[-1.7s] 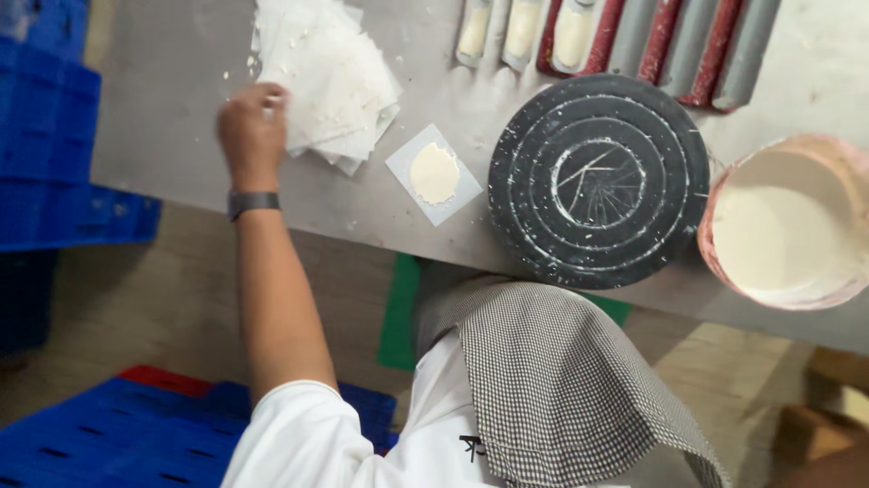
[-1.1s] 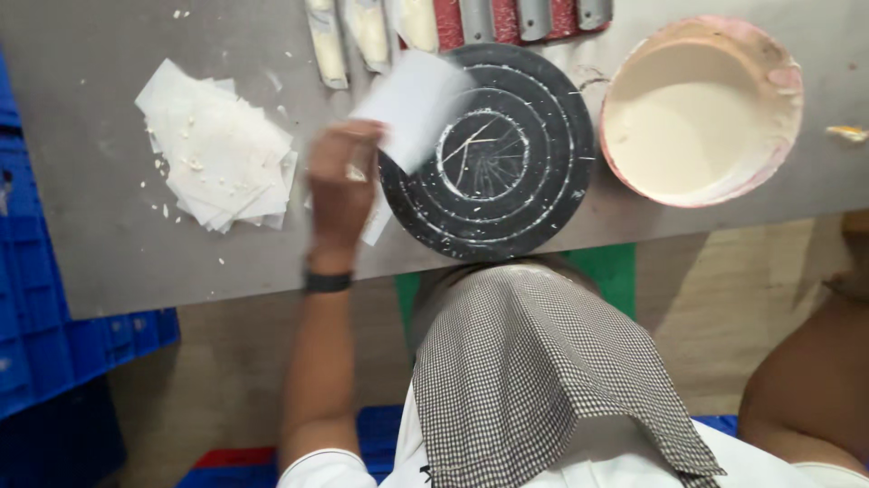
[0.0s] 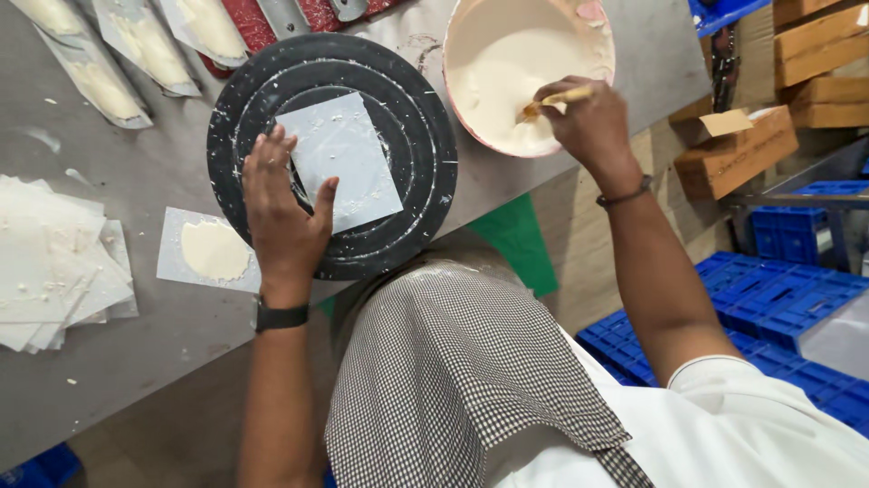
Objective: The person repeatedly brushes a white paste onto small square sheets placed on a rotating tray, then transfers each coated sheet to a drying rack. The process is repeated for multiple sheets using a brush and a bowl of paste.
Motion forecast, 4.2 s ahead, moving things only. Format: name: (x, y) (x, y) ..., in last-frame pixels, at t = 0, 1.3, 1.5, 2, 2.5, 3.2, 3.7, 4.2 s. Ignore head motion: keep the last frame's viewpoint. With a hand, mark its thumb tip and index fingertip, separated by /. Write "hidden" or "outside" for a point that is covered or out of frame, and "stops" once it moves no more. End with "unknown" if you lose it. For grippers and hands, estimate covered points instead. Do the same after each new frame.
yellow-handled brush: (559, 99) (369, 154) (396, 108) (400, 150) (489, 137) (600, 121) (596, 59) (366, 150)
round black turntable: (333, 157) (333, 180) (333, 180) (333, 180) (333, 180) (323, 176) (331, 174) (333, 178)
left hand: (335, 176)/(290, 138) (382, 225)/(290, 155) (388, 223)/(294, 157) (383, 228)/(292, 163) (377, 242)/(286, 163) (344, 234)/(268, 173) (363, 213)/(266, 154) (377, 229)/(280, 147)
right hand: (543, 105)/(541, 96) (339, 155)/(340, 152) (345, 143)/(347, 139) (363, 161)/(363, 161) (432, 89)/(447, 88) (552, 109)/(548, 102) (583, 54)/(564, 61) (331, 159)/(334, 149)

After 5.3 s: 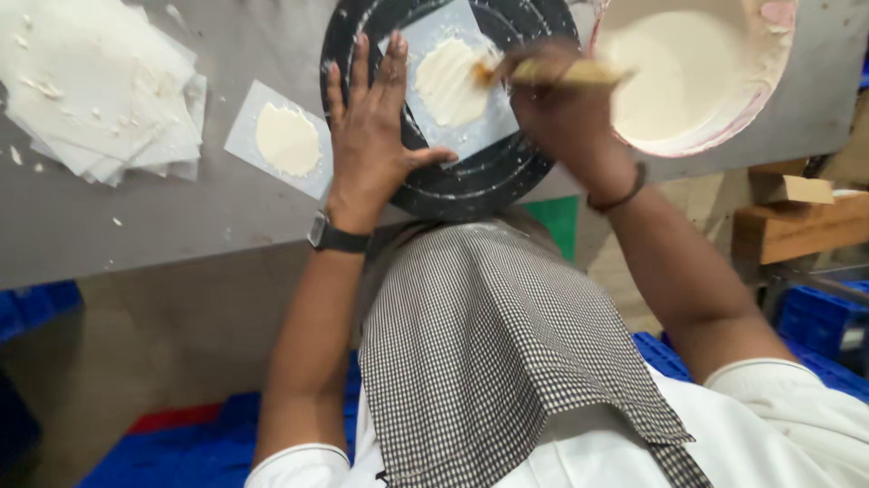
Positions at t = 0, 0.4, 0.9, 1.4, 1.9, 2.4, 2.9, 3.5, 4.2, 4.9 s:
yellow-handled brush: (550, 73) (615, 78) (718, 96) (811, 131) (777, 34) (491, 75) (482, 112) (570, 60) (784, 59) (819, 104)
left hand: (454, 163)/(396, 41) (450, 167)/(391, 43) (446, 142)/(397, 46) (426, 107)/(371, 41) (442, 123)/(385, 41) (472, 164)/(405, 47) (471, 164)/(401, 52) (464, 169)/(392, 55) (447, 186)/(375, 81) (431, 121)/(366, 39)
right hand: (498, 97)/(495, 96) (519, 69)/(525, 63) (662, 108)/(667, 97) (700, 107)/(706, 97) (702, 43)/(684, 38) (471, 66)/(474, 54) (478, 74)/(477, 73) (500, 82)/(499, 81) (668, 49)/(674, 43) (700, 92)/(709, 74)

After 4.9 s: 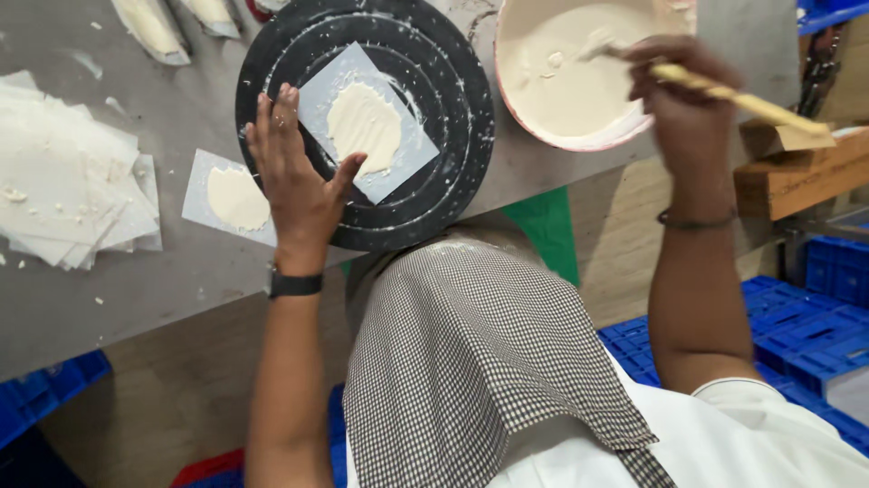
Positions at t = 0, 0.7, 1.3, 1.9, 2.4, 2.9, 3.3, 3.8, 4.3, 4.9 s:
translucent square sheet: (364, 123) (370, 116) (381, 112) (382, 113) (373, 114) (367, 114) (366, 113) (353, 112) (360, 149) (358, 152)
yellow-handled brush: (706, 88) (413, 115) (358, 149) (422, 109) (610, 6) (730, 77) (718, 35) stops
left hand: (371, 154)/(292, 89) (422, 193)/(325, 84) (428, 190)/(319, 85) (416, 198)/(311, 85) (339, 127)/(287, 68) (318, 105)/(288, 77) (311, 86)/(295, 86) (286, 127)/(305, 81) (385, 174)/(374, 148) (321, 153)/(356, 129)
right hand: (633, 77)/(636, 59) (396, 121)/(397, 109) (405, 100)/(401, 96) (427, 94)/(429, 93) (606, 6)/(603, 8) (692, 62)/(691, 85) (748, 40)/(736, 56) (400, 179)/(395, 172) (395, 126)/(390, 80) (374, 199)/(391, 172)

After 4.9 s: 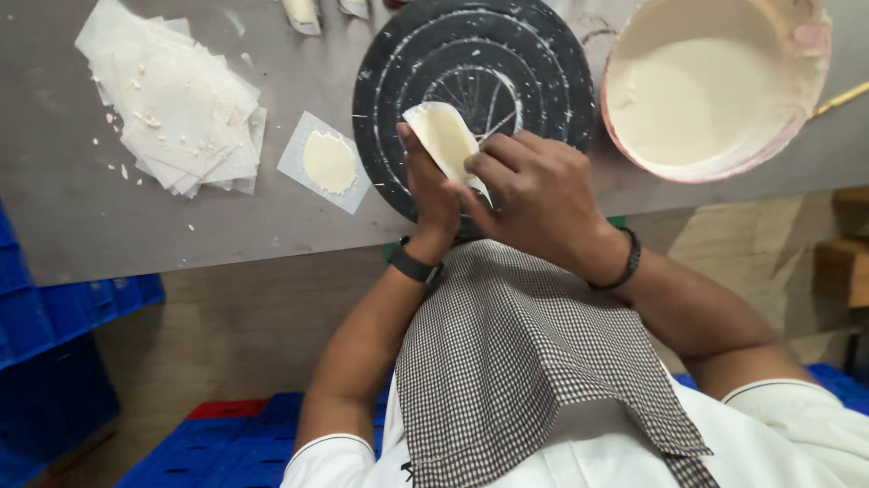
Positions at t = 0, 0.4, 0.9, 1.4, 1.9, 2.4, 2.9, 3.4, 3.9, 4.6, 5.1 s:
translucent square sheet: (445, 145) (545, 43) outside outside stops
square sheet with oval of white paste: (327, 161) (327, 161) (327, 161) (327, 161) (327, 161) (327, 161) (326, 159) (254, 165) (341, 162) (407, 144) (421, 143)
thin wooden toothpick: hidden (482, 130) (497, 130) (493, 129) hidden hidden hidden hidden (456, 167) hidden hidden
left hand: (411, 139)/(443, 125) (442, 108)/(456, 100) (475, 121)/(472, 120) (463, 122)/(462, 122) (312, 162)/(284, 147) (303, 157)/(289, 155) (301, 154)/(283, 152) (239, 161)/(252, 145) (299, 131)/(346, 106) (402, 171)/(410, 141) (384, 147)/(423, 124)
right hand: (455, 189)/(476, 168) (555, 48)/(572, 61) unknown

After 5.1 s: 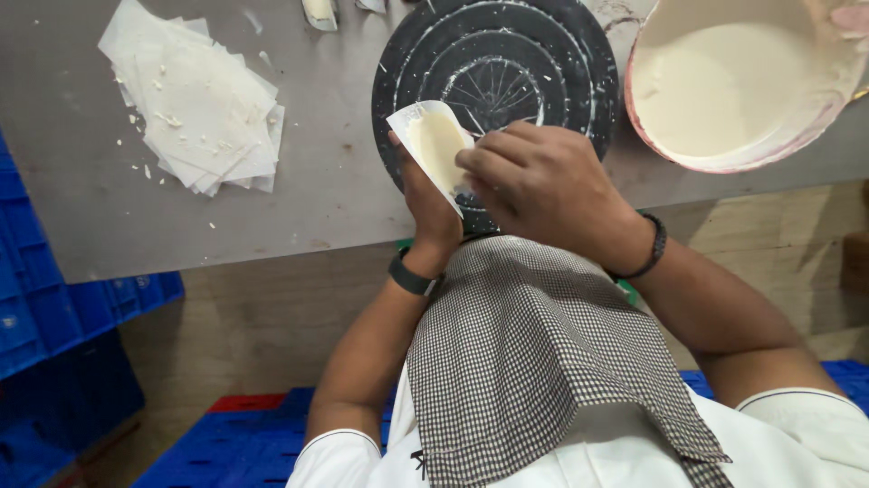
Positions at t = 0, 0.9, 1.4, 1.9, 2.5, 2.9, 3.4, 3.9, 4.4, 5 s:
translucent square sheet with paste flecks: hidden hidden hidden hidden hidden (156, 86) outside (501, 104) stops
yellow-handled brush: (861, 94) (861, 94) (861, 94) (861, 94) (861, 94) (861, 94) (861, 94) (861, 94) (861, 94) outside
left hand: (398, 150)/(436, 126) (488, 120)/(472, 110) (492, 133)/(475, 129) (485, 125)/(470, 122) (267, 118)/(227, 107) (146, 84)/(146, 86) (215, 49)/(207, 42) (459, 119)/(465, 97) (433, 97)/(428, 76) (427, 99)/(426, 90)

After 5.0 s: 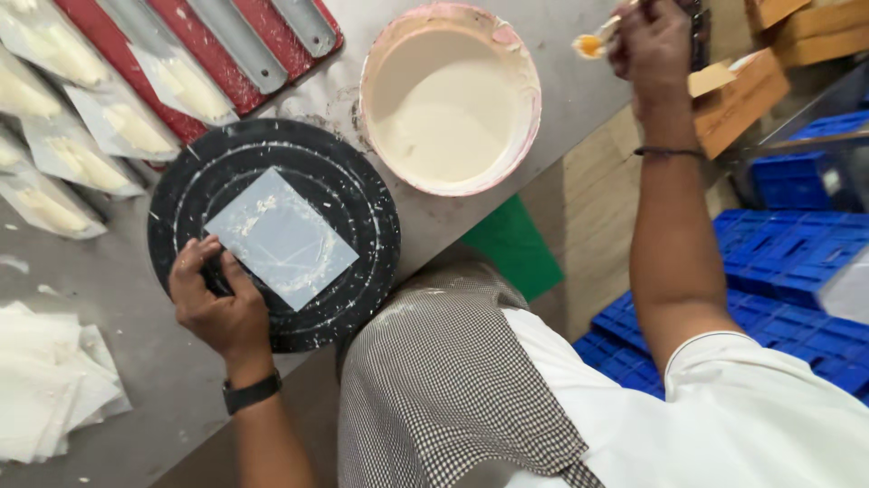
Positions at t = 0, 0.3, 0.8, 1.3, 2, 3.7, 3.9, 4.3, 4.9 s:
translucent square sheet with paste flecks: (281, 239) (281, 239) (281, 239) (281, 239) (314, 205) (264, 247) stops
yellow-handled brush: (618, 20) (503, 71) (537, 122) (533, 75) (345, 205) (557, 160) (533, 128) (503, 165) (546, 117)
round black turntable: (274, 235) (274, 235) (274, 235) (277, 235) (295, 240) (295, 240) (271, 241) (252, 271) (277, 249)
left hand: (225, 255)/(217, 250) (239, 247)/(233, 247) (251, 249)/(246, 250) (277, 258)/(232, 238) (372, 242)/(271, 199) unknown
right hand: (615, 4)/(612, 20) (489, 98)/(490, 94) (498, 103)/(491, 95) (519, 68)/(505, 68) (332, 191)/(327, 191) (495, 163)/(500, 150) (501, 128)/(507, 124) (473, 131)/(468, 124) (529, 99)/(519, 110)

